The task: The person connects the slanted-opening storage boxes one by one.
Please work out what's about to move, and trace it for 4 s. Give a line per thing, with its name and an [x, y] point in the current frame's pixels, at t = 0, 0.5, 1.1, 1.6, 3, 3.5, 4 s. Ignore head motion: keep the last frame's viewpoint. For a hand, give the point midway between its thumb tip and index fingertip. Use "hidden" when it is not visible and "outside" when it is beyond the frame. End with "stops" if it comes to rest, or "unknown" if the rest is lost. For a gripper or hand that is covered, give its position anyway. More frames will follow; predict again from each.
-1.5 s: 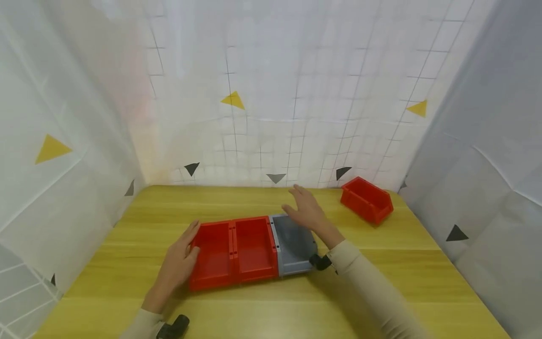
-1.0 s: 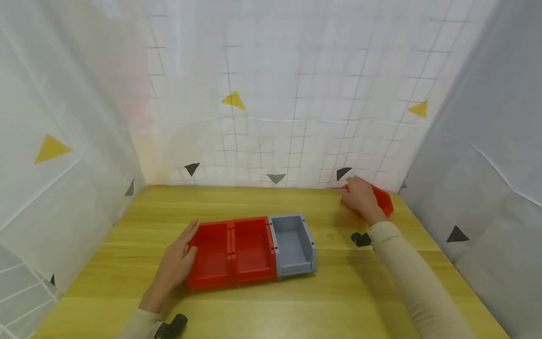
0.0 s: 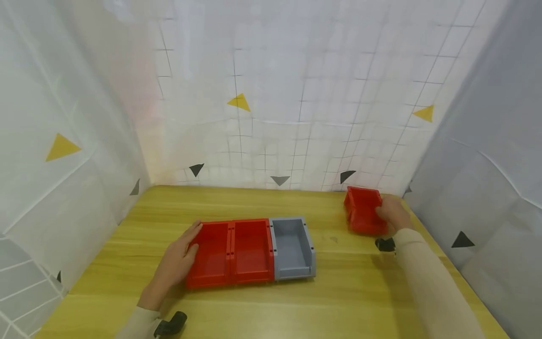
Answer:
red slanted-opening storage box: [365, 210] [365, 203] [355, 209] [347, 220] [336, 236] stops
right hand: [386, 210] [387, 205] [375, 207] [368, 216] [356, 231] stops

